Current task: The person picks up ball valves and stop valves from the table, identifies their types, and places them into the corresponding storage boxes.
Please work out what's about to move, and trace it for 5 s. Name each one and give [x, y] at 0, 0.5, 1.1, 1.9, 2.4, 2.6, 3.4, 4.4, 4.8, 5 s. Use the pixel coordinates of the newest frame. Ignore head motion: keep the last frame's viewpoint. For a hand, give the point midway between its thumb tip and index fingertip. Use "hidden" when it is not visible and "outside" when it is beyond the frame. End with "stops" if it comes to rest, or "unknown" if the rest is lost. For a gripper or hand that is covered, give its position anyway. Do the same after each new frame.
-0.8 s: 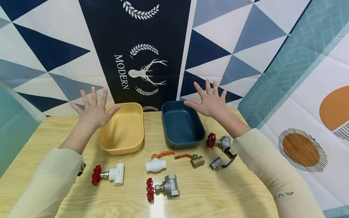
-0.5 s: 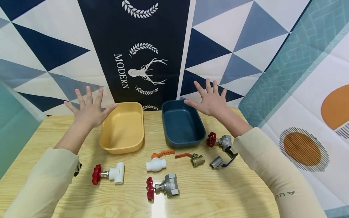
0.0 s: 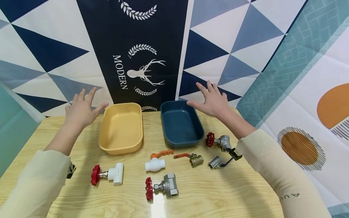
left hand: [107, 95] [99, 98] [101, 111] [105, 119] [108, 121] [109, 122] [110, 123] stops
right hand: [198, 92] [204, 97] [212, 110] [218, 128] [221, 137] [222, 140] [223, 146] [223, 146] [222, 144] [222, 141]

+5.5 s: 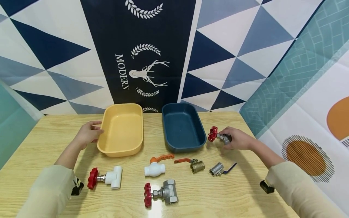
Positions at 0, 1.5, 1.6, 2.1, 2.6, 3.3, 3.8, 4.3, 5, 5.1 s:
small steel stop valve with red handwheel: [220, 137] [198, 119] [195, 119] [184, 114] [174, 114] [165, 116] [161, 114] [158, 113] [153, 113] [152, 112]
right hand: [226, 141] [204, 124] [202, 123] [190, 119] [181, 119] [172, 120] [168, 118] [165, 118] [160, 117] [159, 117]

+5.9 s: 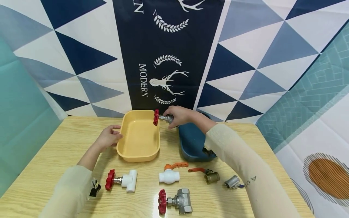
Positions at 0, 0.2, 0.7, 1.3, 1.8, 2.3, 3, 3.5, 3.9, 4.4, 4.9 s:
small steel stop valve with red handwheel: [164, 118] [163, 118] [159, 118] [153, 118] [149, 118] [145, 118] [142, 121] [140, 124] stops
right hand: [171, 122] [170, 122] [166, 122] [161, 122] [157, 122] [153, 123] [150, 125] [148, 128] stops

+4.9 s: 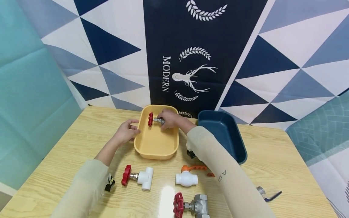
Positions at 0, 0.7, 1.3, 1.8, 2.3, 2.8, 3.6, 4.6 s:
right hand: [165, 125] [166, 124] [167, 123] [167, 122] [165, 120] [166, 118] [175, 121] [185, 134]

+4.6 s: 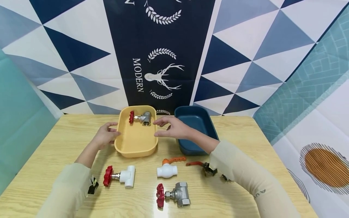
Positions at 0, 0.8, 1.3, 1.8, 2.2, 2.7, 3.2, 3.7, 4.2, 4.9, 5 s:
right hand: [160, 129] [170, 142] [175, 152] [179, 162] [182, 172] [182, 182] [181, 188] [180, 196] [179, 199] stops

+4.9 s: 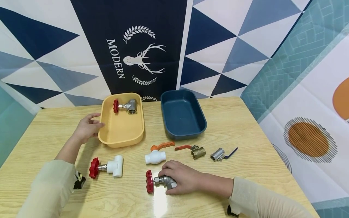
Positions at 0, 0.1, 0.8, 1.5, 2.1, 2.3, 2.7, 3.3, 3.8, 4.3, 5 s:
large steel stop valve with red handwheel: [163, 181] [163, 181] [163, 181] [161, 178] [158, 171] [158, 169] [156, 163] [152, 158] [147, 152] [143, 147] [139, 140]
right hand: [168, 185] [168, 185] [167, 185] [166, 182] [163, 176] [163, 175] [161, 169] [156, 163] [151, 156] [147, 151] [144, 145]

